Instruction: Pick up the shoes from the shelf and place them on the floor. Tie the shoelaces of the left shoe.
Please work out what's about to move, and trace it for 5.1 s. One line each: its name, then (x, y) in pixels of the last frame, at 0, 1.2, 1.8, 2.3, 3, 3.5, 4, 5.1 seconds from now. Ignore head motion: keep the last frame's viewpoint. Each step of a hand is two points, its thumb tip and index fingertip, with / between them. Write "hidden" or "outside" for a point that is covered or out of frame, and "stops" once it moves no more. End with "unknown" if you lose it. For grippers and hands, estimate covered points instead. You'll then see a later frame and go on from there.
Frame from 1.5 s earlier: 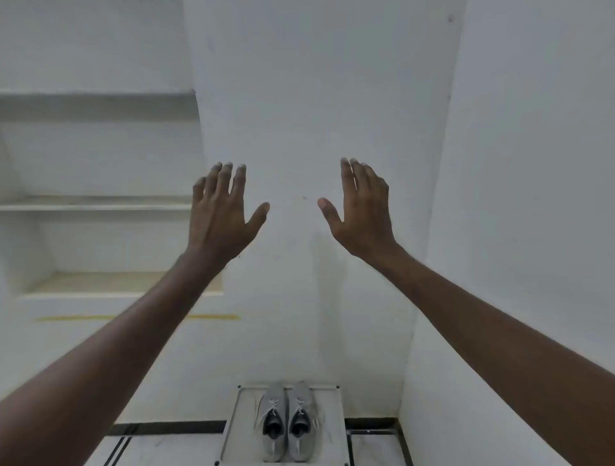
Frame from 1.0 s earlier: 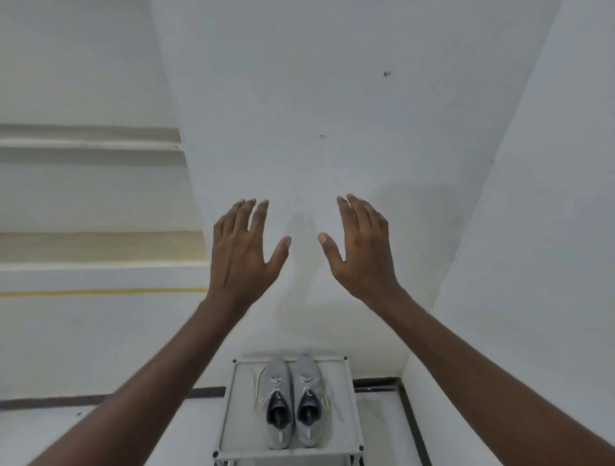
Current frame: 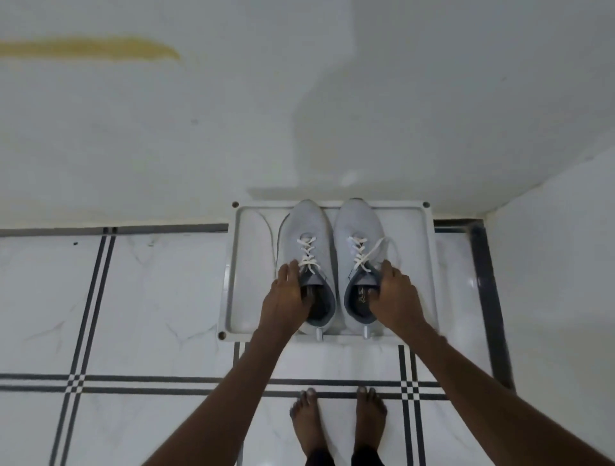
grey sneaker with white laces: (307, 266) (273, 435) (285, 425) (296, 406) (295, 411) (294, 410) (288, 411) (285, 418)
grey sneaker with white laces: (360, 265) (373, 428) (332, 424) (334, 398) (329, 414) stops
left hand: (309, 292)/(297, 260) outside (272, 451)/(274, 437) (288, 425)/(283, 409) (277, 424)/(274, 424) (287, 424)/(281, 419) (282, 423)/(276, 421) (259, 418)/(254, 425)
right hand: (374, 296)/(383, 271) outside (350, 453)/(351, 438) (341, 424)/(352, 408) (304, 403)/(299, 410) (293, 405)/(291, 411) (317, 397)/(319, 383) (306, 414)/(309, 416)

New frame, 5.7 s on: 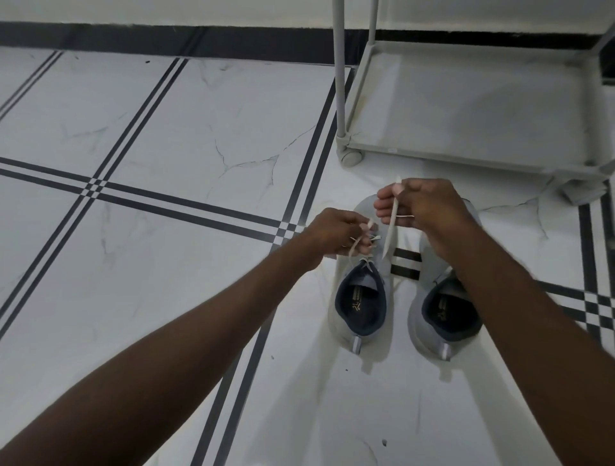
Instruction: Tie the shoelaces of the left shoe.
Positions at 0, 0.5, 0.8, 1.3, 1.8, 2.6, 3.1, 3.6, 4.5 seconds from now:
left hand: (364, 230)/(374, 230) (379, 216)/(368, 240) (357, 231)/(353, 231) (359, 222)/(353, 222) (326, 251)/(309, 226) (306, 269)/(315, 276) (309, 277)/(314, 284) (339, 239)/(342, 245) (362, 241)/(367, 246)
right hand: (397, 188)/(382, 198) (372, 217)/(368, 239) (369, 250)/(369, 248) (368, 224)/(364, 225) (423, 228)/(424, 234) (421, 278)/(412, 282) (421, 277)/(417, 284) (377, 255)/(372, 258) (372, 245)/(363, 227)

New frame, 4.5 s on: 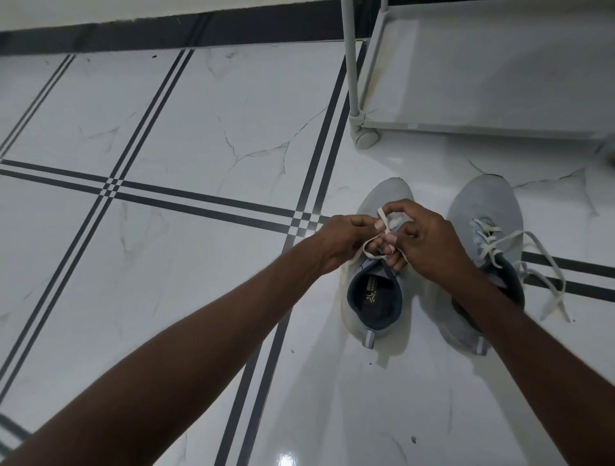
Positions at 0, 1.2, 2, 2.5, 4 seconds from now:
left hand: (382, 228)/(387, 232) (369, 238)/(360, 242) (330, 262)/(341, 265) (315, 276)/(326, 286) (361, 265)/(350, 265)
right hand: (392, 232)/(381, 213) (400, 240)/(395, 243) (430, 247)/(430, 252) (436, 251)/(428, 252) (402, 260)/(405, 261)

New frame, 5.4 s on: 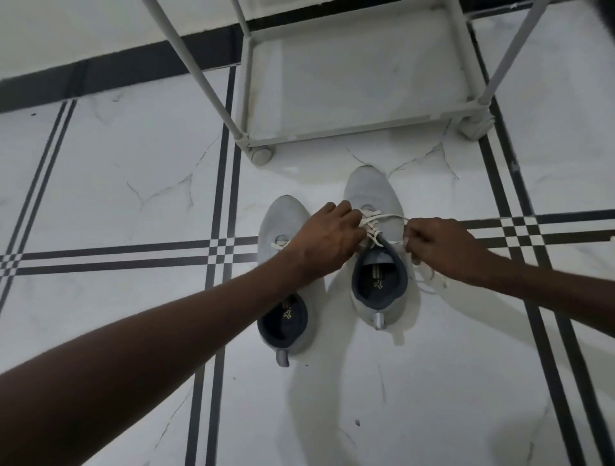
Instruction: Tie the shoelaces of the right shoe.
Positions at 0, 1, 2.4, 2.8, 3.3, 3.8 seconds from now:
left hand: (359, 245)/(352, 241) (349, 247)/(341, 252) (359, 215)/(342, 234) (366, 215)/(374, 209) (382, 205)/(382, 224) (362, 216)/(358, 213)
right hand: (411, 241)/(411, 249) (410, 246)/(415, 256) (408, 218)/(400, 222) (392, 189)/(392, 195) (382, 202)/(383, 225) (403, 265)/(427, 264)

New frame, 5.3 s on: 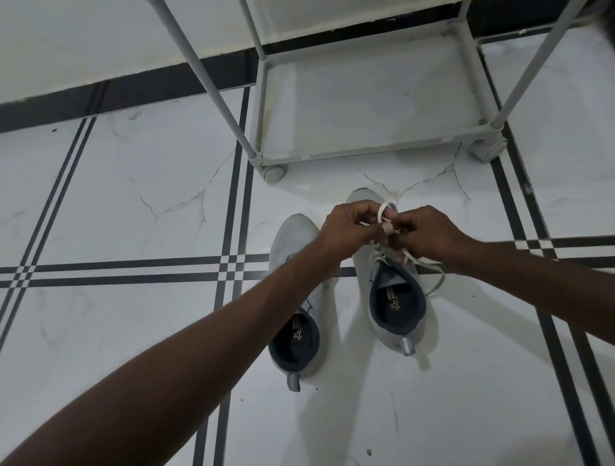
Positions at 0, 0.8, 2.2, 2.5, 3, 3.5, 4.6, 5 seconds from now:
left hand: (390, 229)/(390, 219) (343, 252)/(334, 236) (352, 278)/(357, 279) (336, 289)/(344, 289) (333, 271)/(340, 288) (354, 231)/(362, 244) (378, 250)/(389, 251) (388, 244)/(381, 254)
right hand: (383, 241)/(382, 235) (434, 203)/(445, 213) (415, 274)/(416, 280) (426, 273)/(424, 282) (421, 262)/(433, 277) (403, 255)/(390, 259) (386, 250)/(376, 233) (389, 252)/(391, 251)

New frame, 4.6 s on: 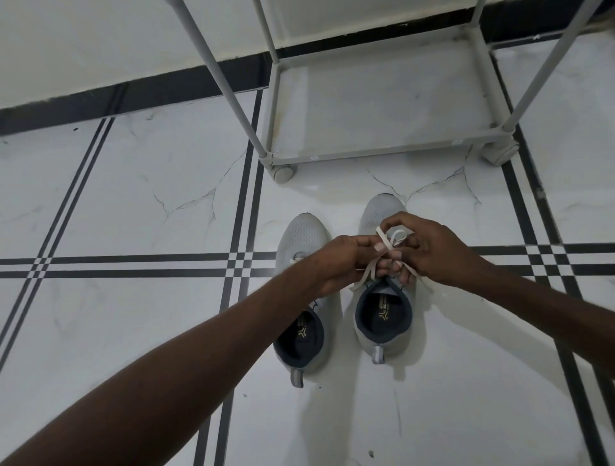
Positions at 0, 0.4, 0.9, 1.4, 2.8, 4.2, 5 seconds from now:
left hand: (385, 249)/(396, 251) (395, 244)/(388, 254) (387, 251)/(387, 249) (371, 275)/(359, 275) (363, 283)/(354, 276) (360, 287)/(343, 291) (372, 292)/(354, 299)
right hand: (392, 250)/(383, 233) (395, 252)/(398, 251) (404, 255)/(379, 251) (413, 254)/(425, 266) (403, 258)/(421, 267) (408, 261)/(422, 271) (411, 274)/(414, 271)

